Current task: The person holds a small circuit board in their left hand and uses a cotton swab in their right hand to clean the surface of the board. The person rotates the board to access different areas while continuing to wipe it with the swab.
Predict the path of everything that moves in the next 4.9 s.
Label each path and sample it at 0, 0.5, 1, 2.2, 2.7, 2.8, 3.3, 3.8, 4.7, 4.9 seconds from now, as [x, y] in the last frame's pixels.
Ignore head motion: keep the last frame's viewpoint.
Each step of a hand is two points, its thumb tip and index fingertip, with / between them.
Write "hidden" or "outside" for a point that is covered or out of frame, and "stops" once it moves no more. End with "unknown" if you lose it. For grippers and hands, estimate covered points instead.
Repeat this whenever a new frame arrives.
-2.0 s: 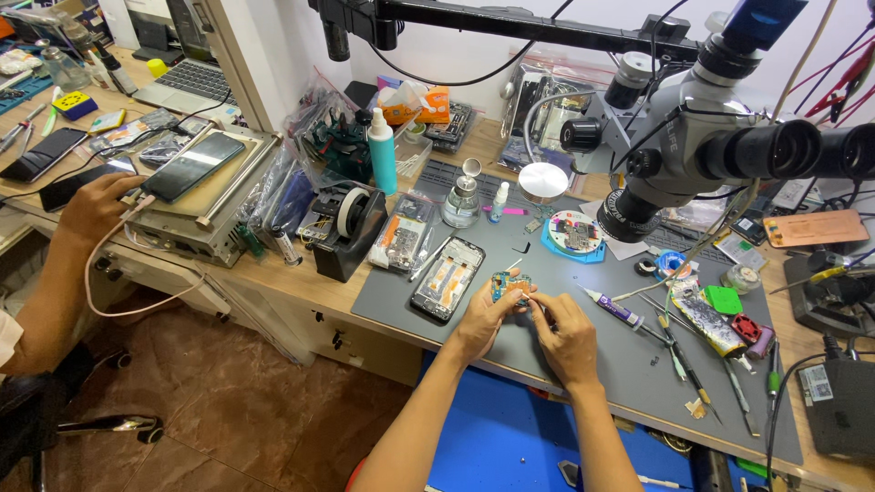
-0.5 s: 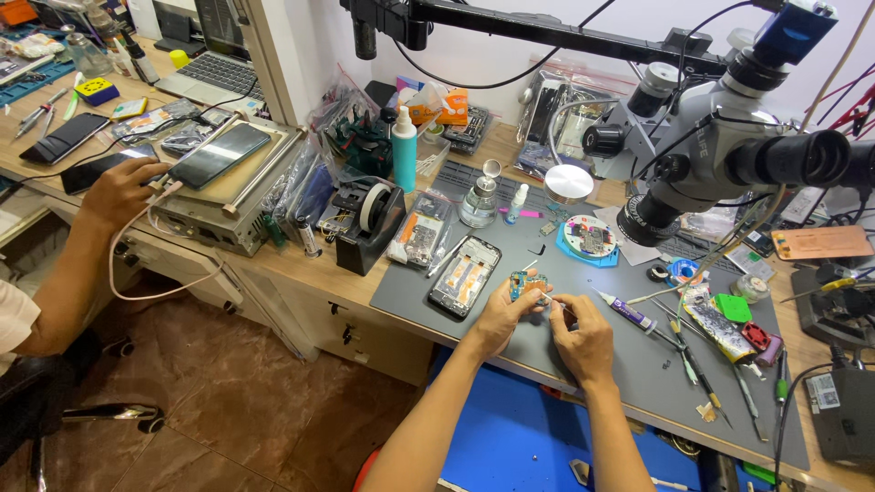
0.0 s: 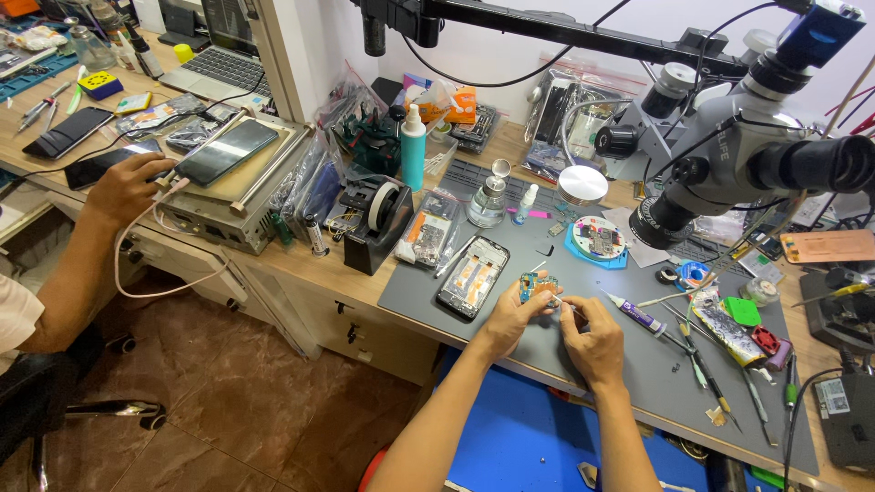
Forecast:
left hand: [551, 292]/[547, 272] [543, 284]/[546, 271] [521, 282]/[543, 271] [517, 281]/[542, 272] [539, 288]/[555, 275] [542, 290]/[557, 276] [546, 293]/[559, 275] [542, 292]/[554, 274] [540, 290]/[552, 273] [529, 285]/[547, 272]

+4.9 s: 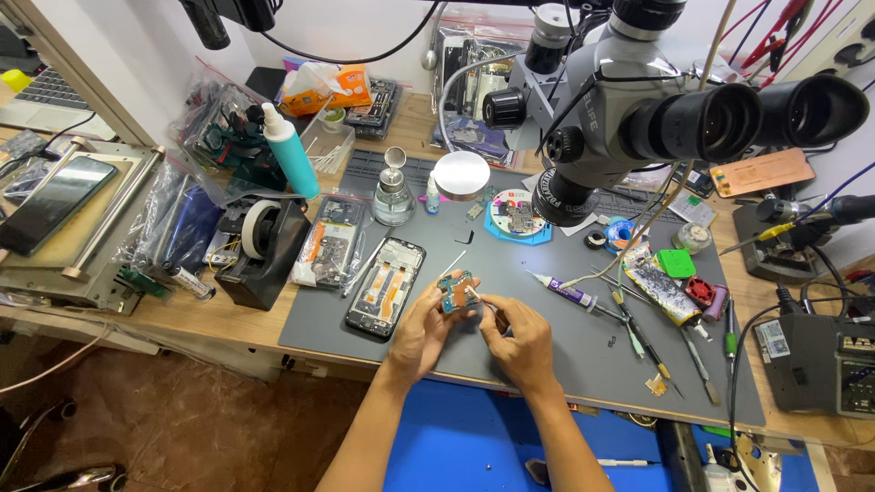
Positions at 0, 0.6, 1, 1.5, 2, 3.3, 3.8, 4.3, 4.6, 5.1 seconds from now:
left hand: [437, 292]/[459, 270] [423, 289]/[453, 268] [444, 299]/[457, 272] [456, 304]/[462, 275] [460, 307]/[462, 275] [463, 311]/[466, 275] [466, 315]/[471, 279] [421, 292]/[451, 270] stops

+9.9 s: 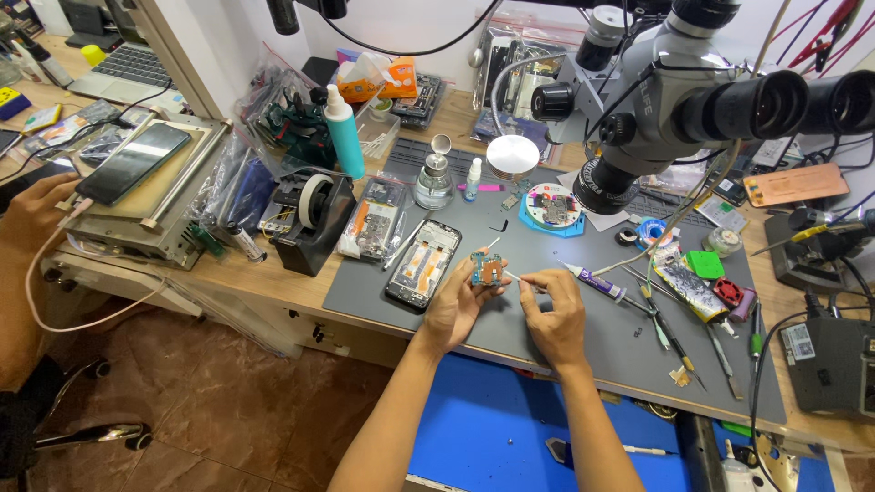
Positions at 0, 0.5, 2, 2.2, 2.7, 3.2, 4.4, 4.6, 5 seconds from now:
small teal circuit board with copper shield: [488, 269] [504, 270] [499, 280] [499, 281] [502, 282] [508, 289] stops
white cotton swab: [514, 276] [538, 267] [518, 285] [519, 285] [521, 284] [527, 283] stops
left hand: [469, 264]/[487, 248] [523, 295]/[492, 243] [511, 299]/[500, 255] [509, 301]/[499, 255] [510, 304]/[501, 255] [512, 312]/[510, 257] stops
right hand: [524, 281]/[523, 279] [546, 272]/[546, 267] [527, 291]/[524, 287] [530, 290]/[526, 288] [530, 290]/[528, 289] [533, 288]/[531, 286] stops

